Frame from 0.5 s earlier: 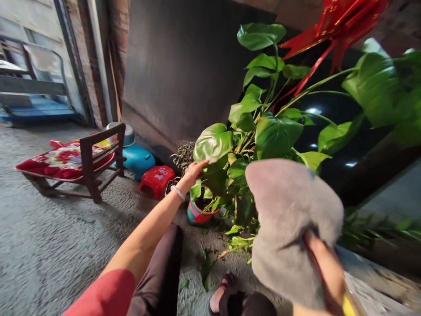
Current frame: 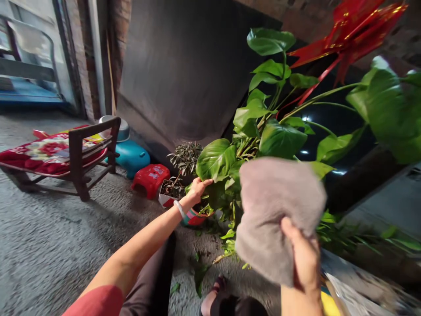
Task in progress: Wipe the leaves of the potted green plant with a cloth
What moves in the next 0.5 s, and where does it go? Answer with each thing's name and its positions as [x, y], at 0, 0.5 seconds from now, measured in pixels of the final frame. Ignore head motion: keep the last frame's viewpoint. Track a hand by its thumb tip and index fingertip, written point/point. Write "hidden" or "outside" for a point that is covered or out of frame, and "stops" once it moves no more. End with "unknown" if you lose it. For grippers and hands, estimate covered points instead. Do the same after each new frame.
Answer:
gray-pink cloth: [278, 218] [255, 233]
right hand: [285, 202]/[288, 196] [258, 212]/[260, 214]

